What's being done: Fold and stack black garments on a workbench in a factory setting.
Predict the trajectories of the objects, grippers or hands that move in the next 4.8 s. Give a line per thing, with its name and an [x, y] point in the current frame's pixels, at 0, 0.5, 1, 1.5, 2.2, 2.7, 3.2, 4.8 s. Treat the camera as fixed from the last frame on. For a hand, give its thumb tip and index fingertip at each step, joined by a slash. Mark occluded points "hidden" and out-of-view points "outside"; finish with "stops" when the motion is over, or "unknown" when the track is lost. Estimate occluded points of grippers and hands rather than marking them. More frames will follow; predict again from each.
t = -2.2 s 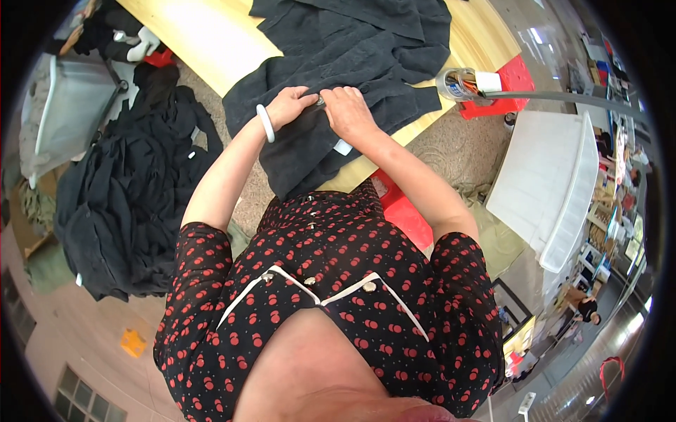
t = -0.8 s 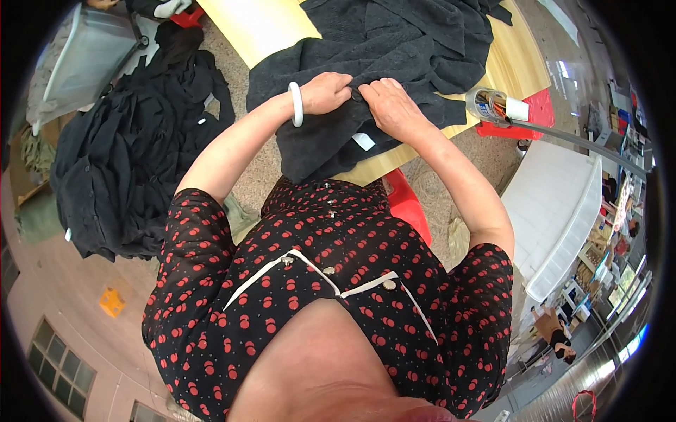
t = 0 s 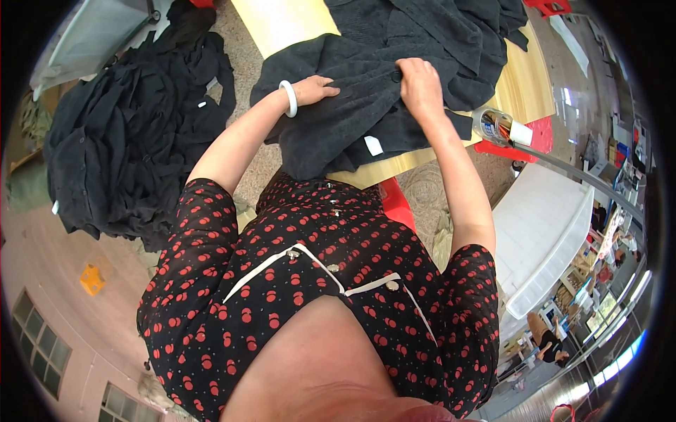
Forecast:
black buttoned cardigan: [354, 100] [344, 106] [343, 108] [346, 106] [343, 106] [338, 105] [92, 76] [109, 120]
black buttoned cardigan: [428, 32] [428, 32] [428, 32] [428, 32] [428, 32] [428, 32] [428, 32] [447, 13]
left hand: [337, 93]/[330, 86] [336, 99]/[328, 91] [340, 106]/[337, 102] [343, 102]/[339, 104] [348, 117]/[342, 111] [331, 121]/[335, 114] unknown
right hand: [399, 75]/[397, 67] [351, 106]/[351, 96] [351, 112]/[353, 109] [352, 113]/[352, 108] [359, 114]/[361, 114] [346, 122]/[345, 116] [439, 69]/[451, 62] unknown

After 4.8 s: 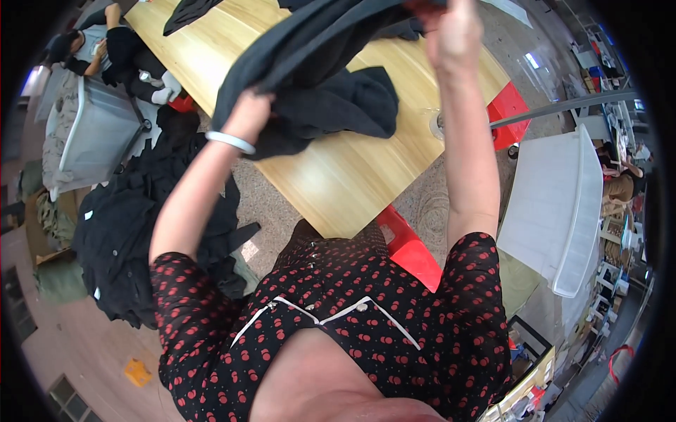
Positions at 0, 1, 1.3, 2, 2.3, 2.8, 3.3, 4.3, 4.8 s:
black buttoned cardigan: [317, 58] [361, 65] [337, 92] [335, 62] [316, 129] [309, 149] [312, 150] [304, 150] [317, 154]
left hand: [273, 94]/[279, 90] outside [236, 70]/[246, 68] outside [272, 162]/[267, 158] [278, 157]/[258, 142] [261, 152]/[264, 147] [369, 177]/[368, 174] [308, 134]/[300, 113]
right hand: outside outside outside [431, 36]/[412, 37] [313, 210]/[314, 206] [335, 128]/[345, 119] [377, 161]/[383, 146] [348, 95]/[349, 88] [322, 123]/[316, 117]

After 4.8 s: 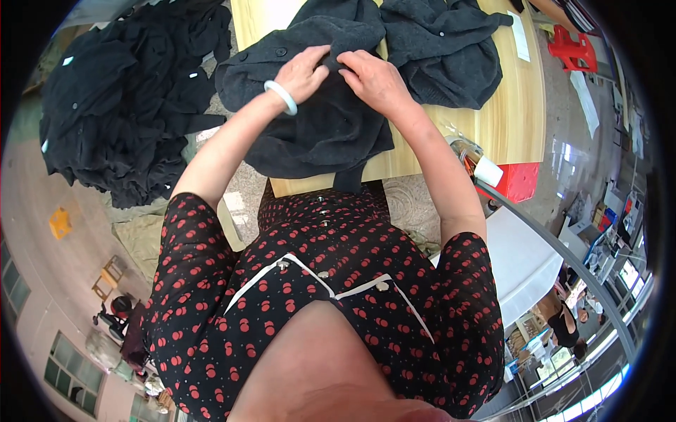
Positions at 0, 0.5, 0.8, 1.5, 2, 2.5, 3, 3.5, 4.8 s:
black buttoned cardigan: [317, 100] [320, 97] [309, 101] [314, 101] [309, 100] [305, 109] [309, 106] [312, 108] [333, 97]
left hand: [324, 73]/[331, 47] [309, 52]/[321, 38] [295, 82]/[304, 70] [317, 74]/[311, 69] [317, 66]/[303, 65] [344, 59]/[335, 63] [356, 52]/[346, 57] [350, 59]/[343, 65] [342, 75]/[338, 73]
right hand: [345, 73]/[344, 64] [358, 64]/[351, 51] [342, 108]/[324, 103] [348, 103]/[346, 98] [364, 110]/[352, 107] [380, 84]/[364, 74] [380, 84]/[375, 76] [375, 98]/[375, 92] [359, 86]/[361, 85]

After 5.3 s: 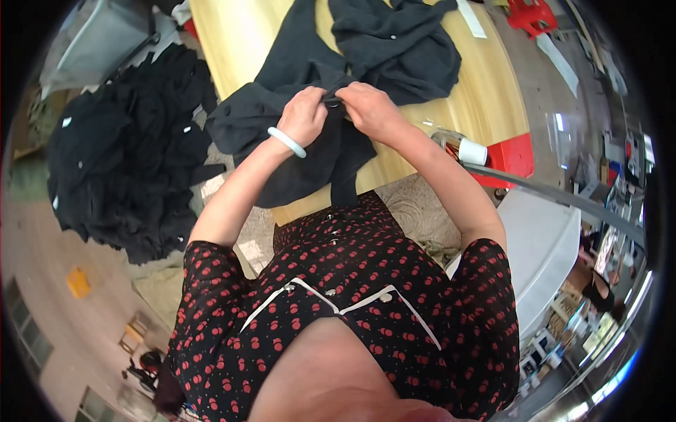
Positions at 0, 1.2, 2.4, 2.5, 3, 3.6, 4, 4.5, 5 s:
black buttoned cardigan: [296, 127] [278, 133] [309, 151] [312, 152] [312, 153] [312, 152] [314, 153] [304, 152] [301, 160]
left hand: [319, 104]/[323, 94] [272, 154]/[258, 144] [307, 121]/[297, 120] [321, 118]/[311, 117] [331, 125]/[322, 121] [331, 127]/[322, 127] [326, 126]/[321, 126] [304, 130]/[302, 134] [293, 157]/[290, 154]
right hand: [348, 103]/[340, 96] [381, 60]/[357, 40] [333, 119]/[328, 108] [331, 129]/[328, 118] [337, 129]/[337, 127] [339, 125]/[338, 119] [345, 124]/[341, 121] [335, 120]/[335, 115] [305, 161]/[304, 156]

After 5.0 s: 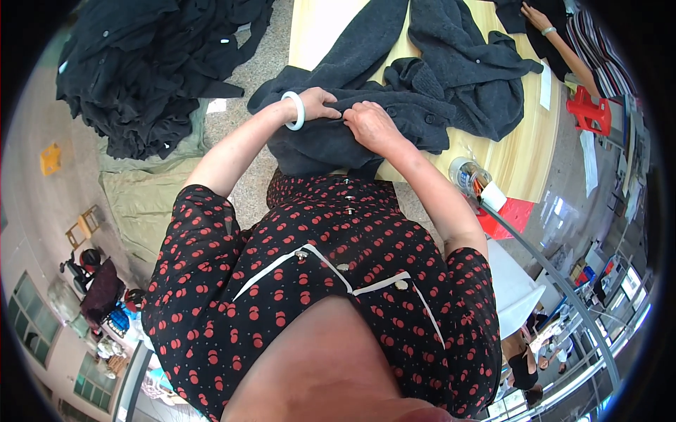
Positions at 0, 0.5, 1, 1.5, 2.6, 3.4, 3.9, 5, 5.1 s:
black buttoned cardigan: [343, 121] [343, 121] [345, 121] [344, 122] [351, 122] [359, 107] [360, 110] [104, 24] [92, 25]
left hand: [337, 115]/[333, 111] [344, 103]/[344, 108] [342, 117]/[333, 112] [338, 112]/[336, 108] [307, 119]/[295, 111] [330, 111]/[325, 108] [329, 121]/[326, 116] unknown
right hand: [348, 125]/[349, 120] [355, 113]/[355, 106] [356, 115]/[356, 115] [358, 116]/[358, 116] [318, 136]/[322, 130] [331, 118]/[331, 108] [336, 120]/[338, 120] [385, 86]/[397, 79] [413, 86]/[432, 81]

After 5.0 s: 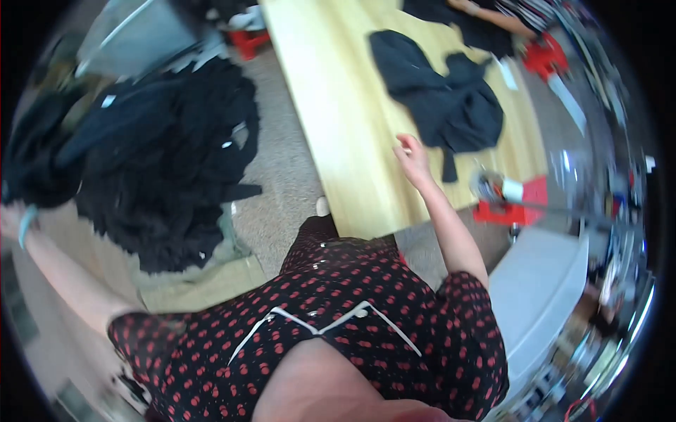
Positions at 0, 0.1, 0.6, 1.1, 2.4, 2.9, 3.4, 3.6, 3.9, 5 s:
black buttoned cardigan: [118, 137] [104, 137] [127, 144] [127, 144] [127, 144] [127, 144] [127, 144] [127, 144] [127, 144] hidden
black buttoned cardigan: [444, 97] [444, 97] [432, 102] [379, 131] [367, 123] [373, 142] [372, 118] [383, 117] [399, 126] [369, 91]
right hand: [400, 147]/[407, 137] [420, 137]/[432, 126] [391, 132]/[394, 133] [372, 184]/[380, 162] [425, 79]/[420, 70] [412, 62]/[432, 45] [400, 111]/[416, 95] [443, 92]/[430, 83] [460, 55]/[431, 61] [484, 43]/[475, 26]

